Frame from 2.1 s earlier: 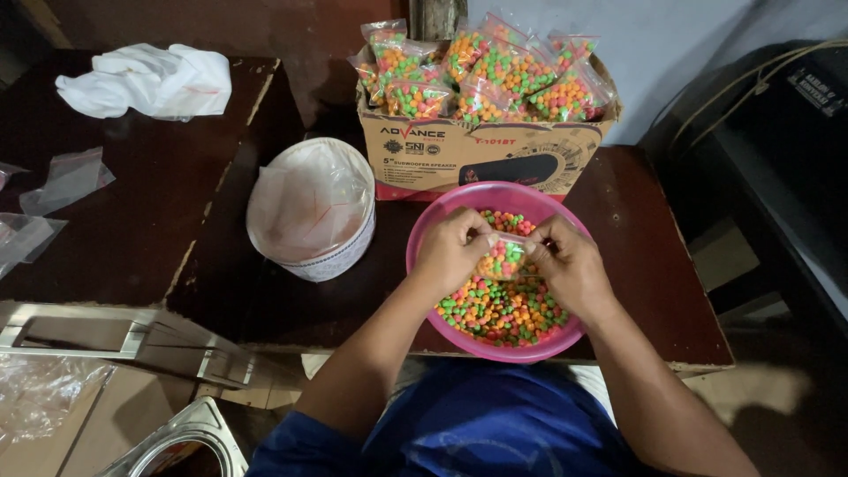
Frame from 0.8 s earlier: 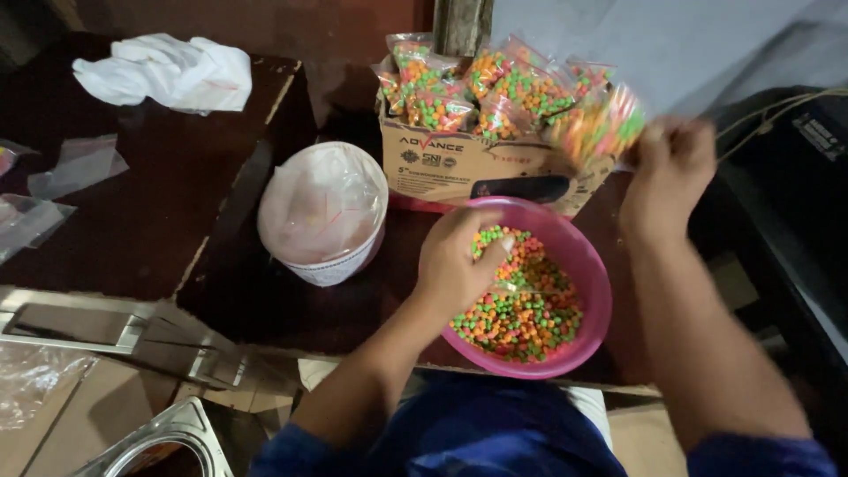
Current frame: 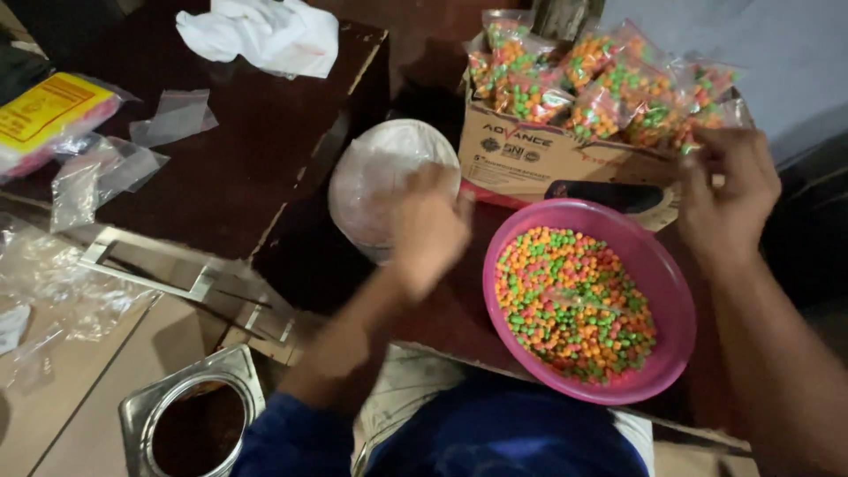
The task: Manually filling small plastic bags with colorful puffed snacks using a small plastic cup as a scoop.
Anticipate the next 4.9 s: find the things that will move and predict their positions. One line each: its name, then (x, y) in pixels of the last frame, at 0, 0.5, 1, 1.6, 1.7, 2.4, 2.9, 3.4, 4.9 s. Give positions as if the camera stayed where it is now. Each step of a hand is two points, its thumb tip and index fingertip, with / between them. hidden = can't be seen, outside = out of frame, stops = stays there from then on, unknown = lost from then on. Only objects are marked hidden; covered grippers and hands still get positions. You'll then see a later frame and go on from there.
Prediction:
small clear zip bag: hidden hidden (461, 189) (417, 123) (409, 111) (428, 102) (492, 175) (551, 243) (583, 288)
small clear plastic scoop: (572, 299) (572, 299) (564, 282) (564, 292) (562, 292) (563, 285) (567, 289) hidden hidden
left hand: (467, 194)/(456, 177) (385, 178)/(397, 151) (451, 180)/(445, 142) (376, 137)/(375, 136) (380, 120)/(376, 124) (395, 129)/(389, 138) (364, 151)/(374, 148) (516, 219)/(520, 216) (579, 276)/(570, 278)
right hand: (696, 154)/(695, 133) (647, 266)/(638, 263) (593, 286)/(587, 270) (598, 284)/(587, 276) (599, 284)/(587, 274) (594, 290)/(589, 283) (597, 292)/(588, 295) (598, 292)/(602, 246) (598, 281)/(595, 283)

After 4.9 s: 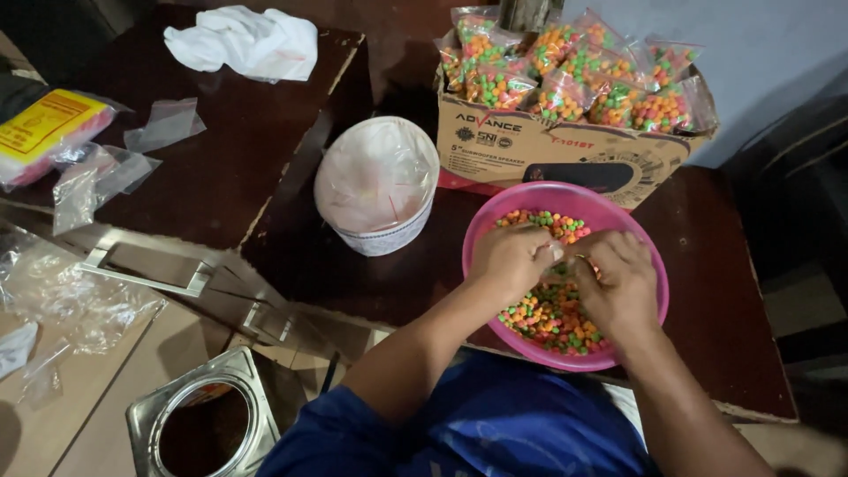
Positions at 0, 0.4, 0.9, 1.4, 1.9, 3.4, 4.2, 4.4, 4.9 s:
small clear zip bag: (559, 262) (560, 264) (564, 256) hidden hidden (536, 231) stops
small clear plastic scoop: hidden hidden hidden hidden hidden (558, 272) (556, 270) (552, 272) (543, 281)
left hand: (555, 252)/(548, 255) (557, 254)/(546, 250) (558, 258)/(574, 233) (568, 266)/(591, 239) (566, 267)/(581, 237) (557, 264)/(536, 221) stops
right hand: (572, 255)/(569, 256) (566, 257)/(564, 251) (564, 262)/(559, 261) (548, 299)/(548, 286) (546, 293)/(547, 279) (583, 285)/(581, 282) (564, 285)/(543, 272) (566, 281)/(544, 278) (557, 286)/(543, 274)

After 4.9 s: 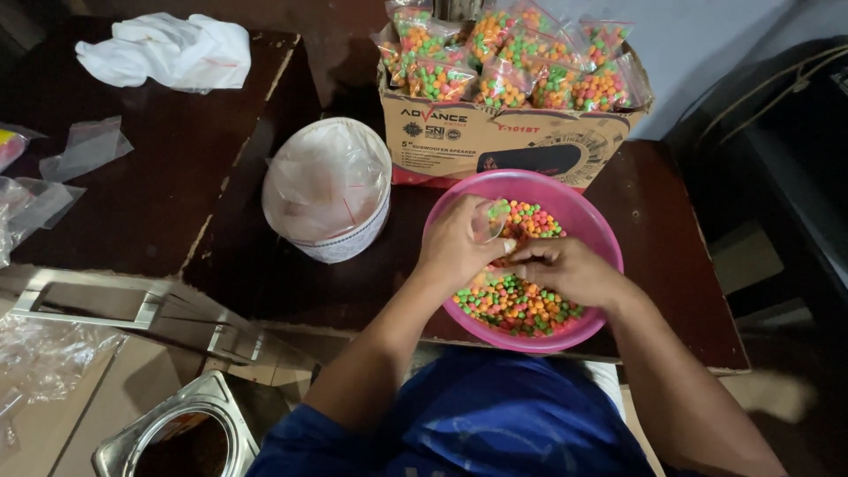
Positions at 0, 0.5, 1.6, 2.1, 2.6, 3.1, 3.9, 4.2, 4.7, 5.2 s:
small clear zip bag: (490, 220) (487, 221) (503, 240) (492, 227) (489, 223) (501, 241) (483, 220) (484, 221) (506, 247) (497, 240)
small clear plastic scoop: (504, 269) (532, 256) (535, 230) (538, 216) (518, 269) (537, 239) (513, 280) (515, 276) (534, 243) (537, 226)
left hand: (511, 251)/(491, 211) (514, 249)/(490, 207) (494, 253)/(486, 231) (506, 251)/(485, 219) (504, 247)/(483, 215) (498, 259)/(488, 236) (505, 234)/(478, 211) (505, 240)/(480, 214) (502, 264)/(493, 240) (504, 257)/(492, 232)
right hand: (517, 273)/(503, 262) (555, 258)/(551, 251) (582, 233)/(564, 225) (574, 228)/(568, 227) (533, 270)/(523, 269) (570, 235)/(559, 231) (531, 285)/(539, 281) (527, 270)/(521, 264) (567, 235)/(553, 233) (576, 229)/(570, 231)

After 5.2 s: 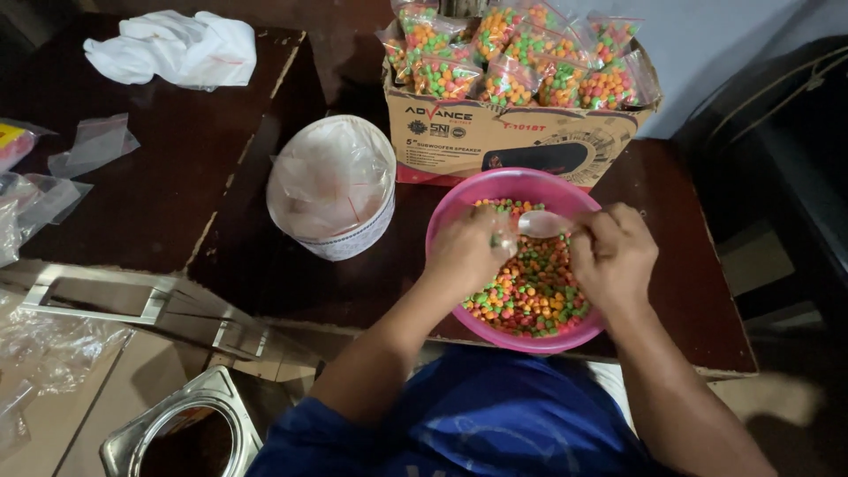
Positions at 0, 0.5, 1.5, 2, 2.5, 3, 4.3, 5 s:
small clear zip bag: (502, 238) (479, 209) (512, 250) (503, 236) (490, 219) (497, 223) (490, 217) (504, 242)
small clear plastic scoop: (543, 224) (512, 279) (535, 245) (543, 225) (519, 280) (532, 263) (512, 290) (537, 241)
left hand: (510, 255)/(497, 230) (506, 218)/(478, 191) (517, 265)/(501, 240) (513, 250)/(499, 230) (512, 239)/(489, 208) (510, 246)/(491, 220) (510, 232)/(486, 206) (506, 259)/(494, 234)
right hand: (583, 227)/(577, 229) (528, 277)/(518, 273) (564, 237)/(558, 231) (580, 227)/(572, 224) (531, 278)/(519, 273) (556, 254)/(544, 254) (529, 286)/(511, 289) (571, 235)/(556, 235)

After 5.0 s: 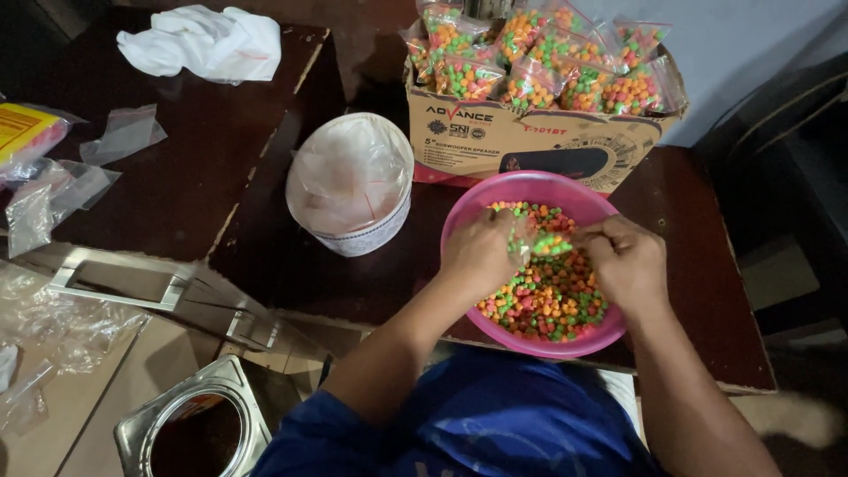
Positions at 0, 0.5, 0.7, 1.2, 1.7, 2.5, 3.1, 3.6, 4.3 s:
small clear zip bag: (519, 244) (528, 257) (520, 242) (515, 234) (524, 253) (525, 251) (496, 210) (514, 239) (524, 261)
small clear plastic scoop: (554, 244) (549, 253) (553, 240) (547, 272) (545, 247) (544, 239) (531, 291) (551, 259) (542, 244)
left hand: (522, 261)/(510, 235) (526, 269)/(516, 245) (530, 260)/(515, 227) (518, 255)/(506, 223) (524, 267)/(515, 247) (528, 273)/(519, 237) (523, 223)/(500, 193) (518, 256)/(511, 231) (522, 270)/(517, 243)
right hand: (589, 239)/(573, 239) (564, 249)/(559, 243) (574, 244)/(565, 236) (552, 275)/(543, 273) (573, 244)/(560, 237) (565, 246)/(558, 253) (540, 287)/(529, 286) (576, 251)/(565, 246) (555, 248)/(548, 251)

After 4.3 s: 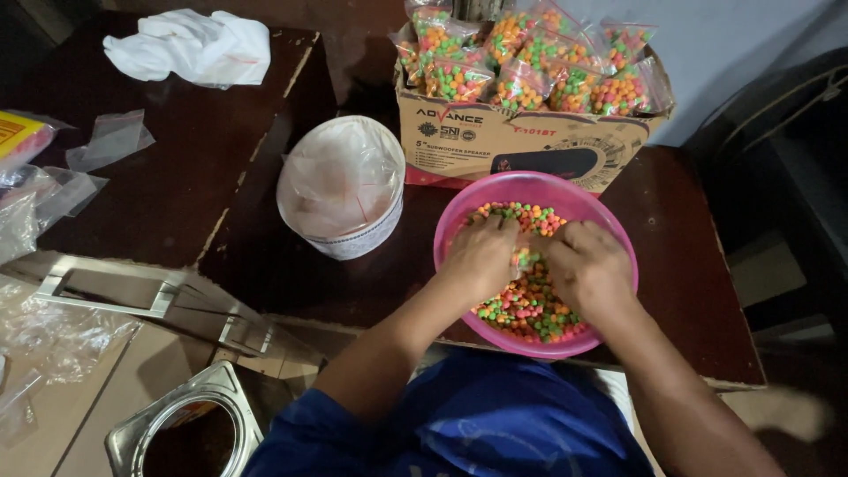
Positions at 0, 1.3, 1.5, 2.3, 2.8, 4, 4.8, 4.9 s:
small clear zip bag: (518, 260) (502, 224) (508, 237) (509, 238) (525, 264) (519, 270) stops
small clear plastic scoop: (535, 242) (539, 256) (549, 246) (538, 270) hidden hidden hidden hidden
left hand: (515, 269)/(510, 242) (521, 253)/(503, 222) (513, 260)/(506, 230) (522, 262)/(519, 223) (526, 269)/(525, 242) (521, 265)/(517, 250) (529, 259)/(518, 261) (530, 259)/(519, 267)
right hand: (548, 247)/(541, 250) (574, 244)/(559, 247) (593, 239)/(574, 241) (554, 247)/(550, 228) (542, 253)/(541, 249) (531, 264)/(533, 253) (532, 259)/(537, 254) (534, 254)/(538, 252)

